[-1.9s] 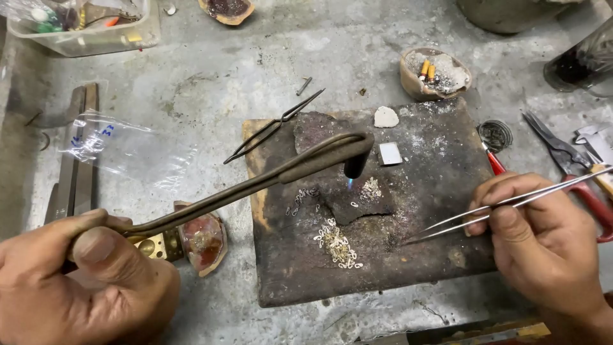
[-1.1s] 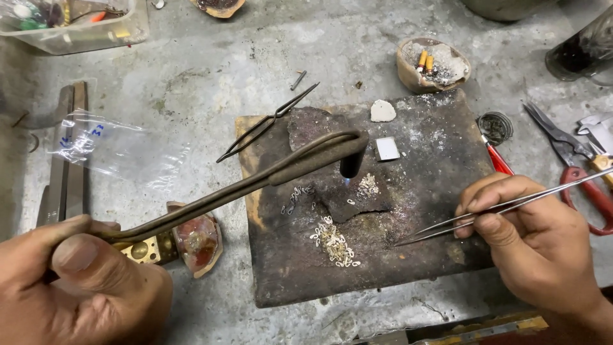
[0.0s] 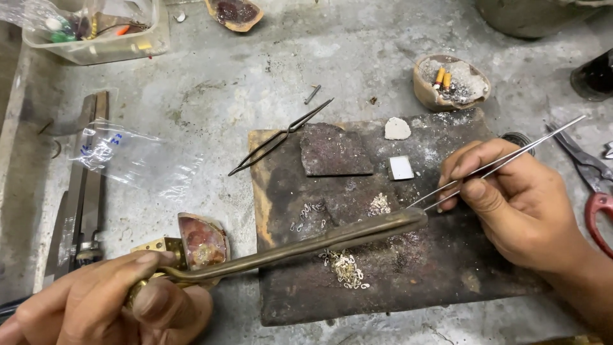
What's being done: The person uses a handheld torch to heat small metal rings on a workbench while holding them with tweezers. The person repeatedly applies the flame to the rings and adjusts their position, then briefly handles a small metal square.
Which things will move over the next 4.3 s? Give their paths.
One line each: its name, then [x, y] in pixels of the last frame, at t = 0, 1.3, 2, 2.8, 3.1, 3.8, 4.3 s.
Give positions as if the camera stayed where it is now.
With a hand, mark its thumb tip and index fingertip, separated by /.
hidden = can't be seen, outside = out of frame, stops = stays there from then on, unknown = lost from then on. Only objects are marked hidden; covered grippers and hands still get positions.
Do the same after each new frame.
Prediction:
long steel tweezers: [496, 164] [479, 156] [472, 158] [472, 159] [473, 158] [468, 161] [467, 160]
left hand: [152, 260]/[153, 257] [105, 283]/[109, 268] [117, 275]/[131, 263] [116, 277]/[122, 268] [110, 283]/[112, 262] [114, 288]/[120, 270] [107, 286]/[106, 270]
right hand: [470, 185]/[458, 178] [454, 171]/[449, 167] [451, 169]/[448, 168] [450, 170]/[447, 170] [449, 170]/[446, 171] [450, 164]/[445, 171] [444, 167]/[441, 174]

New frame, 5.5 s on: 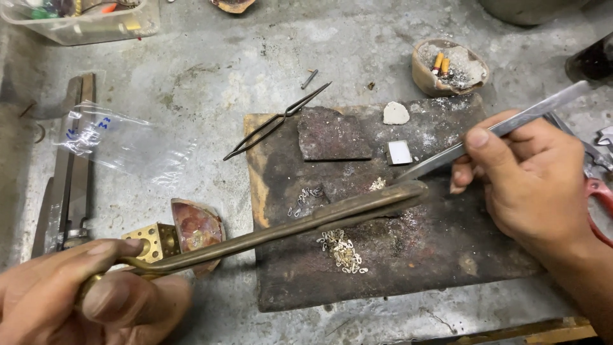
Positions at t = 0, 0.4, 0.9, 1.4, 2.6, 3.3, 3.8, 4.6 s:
brass gas torch: [247, 242] [220, 240] [221, 238] [231, 234] [273, 238] [273, 238] stops
long steel tweezers: [490, 133] [533, 122] [521, 123] [531, 127] [492, 144] stops
left hand: [93, 260]/[94, 248] [51, 294]/[63, 246] [61, 284]/[70, 244] [129, 267]/[103, 235] [168, 244]/[149, 236] [158, 242]/[157, 237] [158, 246]/[149, 238] [149, 243]/[148, 236]
right hand: [470, 130]/[466, 152] [486, 118]/[486, 129] [476, 119]/[476, 129] [492, 122]/[486, 134] [465, 142]/[462, 155] stops

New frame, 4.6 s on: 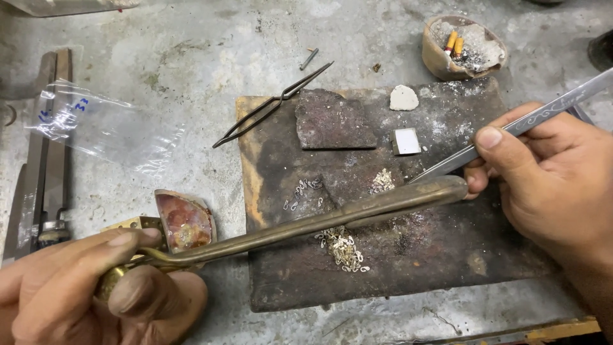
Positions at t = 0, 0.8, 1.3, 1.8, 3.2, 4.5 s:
brass gas torch: [274, 235] [249, 232] [225, 233] [234, 222] [234, 225] [246, 241]
long steel tweezers: [512, 128] [519, 130] [433, 288] [417, 273] stops
left hand: [128, 239]/[128, 230] [84, 246]/[84, 245] [87, 245]/[93, 257] [109, 237]/[112, 239] [106, 234]/[120, 241] [54, 269]/[78, 264]
right hand: [482, 127]/[479, 144] [488, 129]/[483, 144] [462, 320]/[446, 284] [441, 301]/[429, 272] [435, 304]/[430, 279] [426, 299]/[425, 278]

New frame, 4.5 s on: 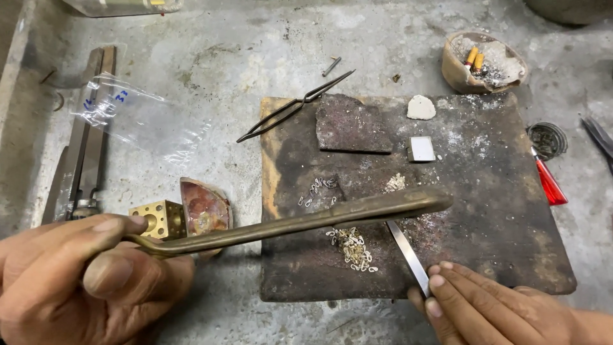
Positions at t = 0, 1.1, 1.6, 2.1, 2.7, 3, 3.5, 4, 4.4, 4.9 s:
left hand: [96, 236]/[113, 236] [93, 237]/[100, 226] [90, 242]/[98, 226] [89, 241]/[95, 224] [87, 240]/[93, 227] [97, 237]/[99, 224] [84, 249]/[91, 230] [90, 244]/[99, 225] [104, 238]/[104, 228] [101, 245]/[103, 224]
right hand: [434, 308]/[434, 286] [430, 298]/[436, 292] [436, 298]/[434, 295] [431, 297]/[435, 295] [432, 298]/[436, 296] [431, 301]/[437, 297] [429, 301]/[434, 297] [431, 300]/[436, 293] [430, 298]/[435, 298] [434, 301]/[436, 298]

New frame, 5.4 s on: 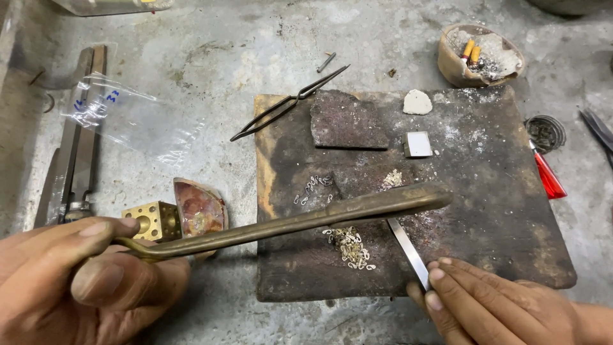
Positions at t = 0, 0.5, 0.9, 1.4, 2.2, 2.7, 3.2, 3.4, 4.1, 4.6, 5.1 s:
brass gas torch: [259, 230] [262, 235] [263, 234] [262, 231] [169, 150] [160, 140] [149, 129] [150, 132] [82, 150] [90, 148] [98, 141]
long steel tweezers: [424, 280] [425, 280] [425, 280] [425, 280] [423, 273] [422, 273] [422, 272] [422, 277] [392, 330] [479, 280] [454, 249]
left hand: [82, 245]/[88, 228] [83, 240]/[94, 227] [90, 235]/[99, 227] [98, 238]/[102, 229] outside/[62, 268] unknown
right hand: [436, 300]/[434, 293] [432, 301]/[435, 294] [433, 299]/[434, 294] [437, 304]/[433, 294] [438, 301]/[433, 292] [435, 300]/[435, 297] [436, 305]/[429, 290] [434, 303]/[430, 295] [359, 321]/[383, 317] [412, 269]/[437, 243] [393, 264]/[405, 234]

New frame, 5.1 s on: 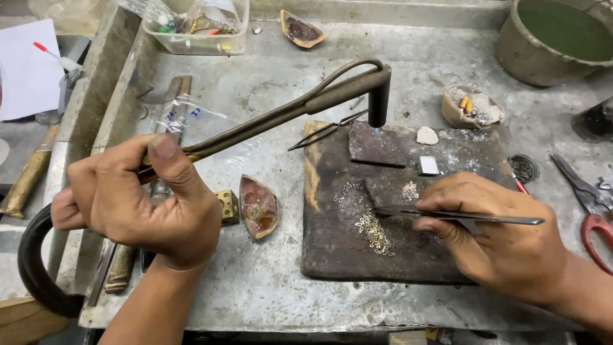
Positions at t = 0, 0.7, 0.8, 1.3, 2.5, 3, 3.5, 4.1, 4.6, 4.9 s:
brass gas torch: [251, 127] [246, 120] [248, 120] [265, 148] [289, 159] [286, 162] [286, 160] stops
long steel tweezers: [460, 216] [455, 189] [515, 184] [534, 153] [500, 157] [498, 159] [503, 157] [500, 159] stops
left hand: [156, 141]/[172, 151] [153, 133]/[163, 145] [153, 132]/[165, 144] [182, 144]/[194, 165] [217, 147]/[222, 164] [210, 150]/[215, 159] [207, 152]/[214, 157] [217, 144]/[214, 155] stops
right hand: [418, 229]/[427, 207] [408, 205]/[416, 181] [437, 196]/[444, 176] [509, 159]/[506, 150] [486, 165]/[483, 161] [484, 167]/[481, 161] [486, 166]/[483, 161] [482, 168]/[479, 165] [486, 166]/[481, 165] [488, 167]/[481, 166]

